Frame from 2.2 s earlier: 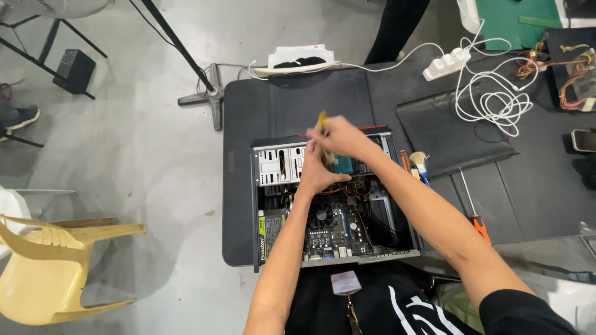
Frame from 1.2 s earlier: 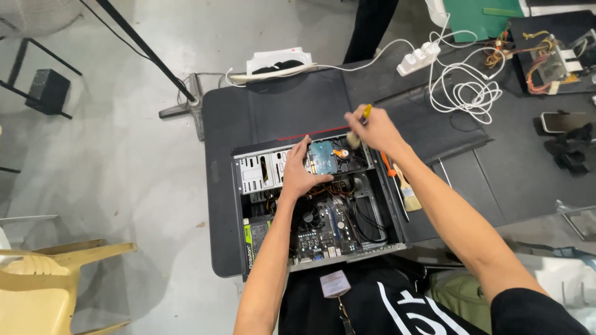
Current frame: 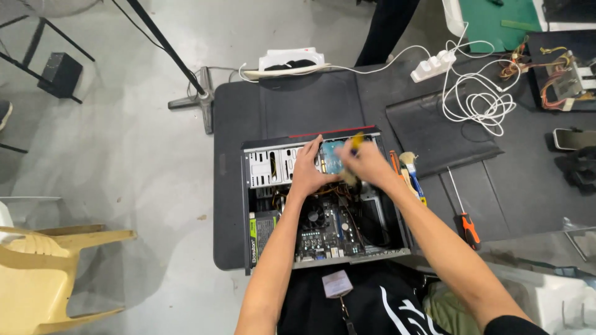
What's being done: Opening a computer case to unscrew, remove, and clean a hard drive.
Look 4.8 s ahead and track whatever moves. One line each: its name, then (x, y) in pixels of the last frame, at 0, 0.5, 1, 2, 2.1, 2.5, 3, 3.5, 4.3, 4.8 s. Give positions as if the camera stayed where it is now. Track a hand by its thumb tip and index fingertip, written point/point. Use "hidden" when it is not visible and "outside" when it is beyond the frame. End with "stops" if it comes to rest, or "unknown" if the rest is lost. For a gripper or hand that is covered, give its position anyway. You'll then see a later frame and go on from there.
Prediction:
paintbrush with blue and yellow handle: (353, 156) (361, 141) (363, 140) (378, 151) (370, 152) (361, 155) (359, 163) (353, 149) (378, 130) (367, 139)
right hand: (342, 146)/(350, 155) (345, 135)/(354, 151) (349, 139)/(354, 150) (359, 144)/(368, 155) (359, 143)/(366, 158) (351, 146)/(363, 153) (350, 149)/(360, 157) (345, 135)/(356, 147) (361, 129)/(373, 139) (353, 139)/(361, 141)

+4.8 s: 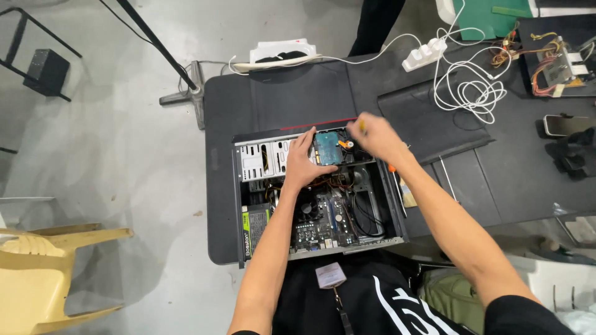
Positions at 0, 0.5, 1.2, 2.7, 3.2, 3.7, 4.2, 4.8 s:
paintbrush with blue and yellow handle: (360, 132) (349, 136) (356, 138) (355, 122) (355, 121) (371, 116) (374, 130) (365, 117)
left hand: (338, 170)/(314, 127) (338, 169)/(315, 127) (338, 171)/(317, 128) (337, 170)/(316, 128) (337, 172)/(316, 129) (340, 170)/(316, 129) (355, 157)/(341, 168) (343, 160)/(320, 135)
right hand: (347, 132)/(355, 134) (338, 135)/(347, 149) (340, 131)/(350, 150) (344, 113)/(350, 128) (344, 116)/(354, 129) (356, 106)/(368, 125) (362, 138)/(362, 137) (358, 127)/(363, 125)

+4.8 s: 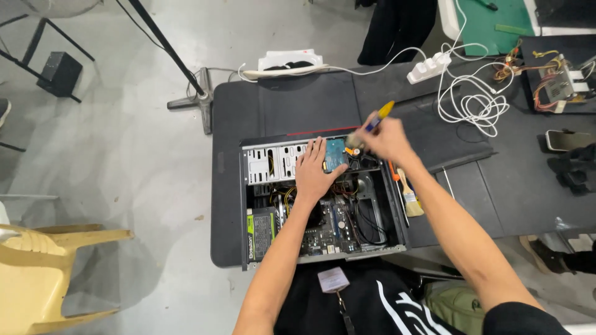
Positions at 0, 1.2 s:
paintbrush with blue and yellow handle: (370, 126) (386, 159)
left hand: (348, 166)/(325, 142) (376, 166)/(376, 156)
right hand: (363, 135)/(367, 133) (383, 157)/(382, 159)

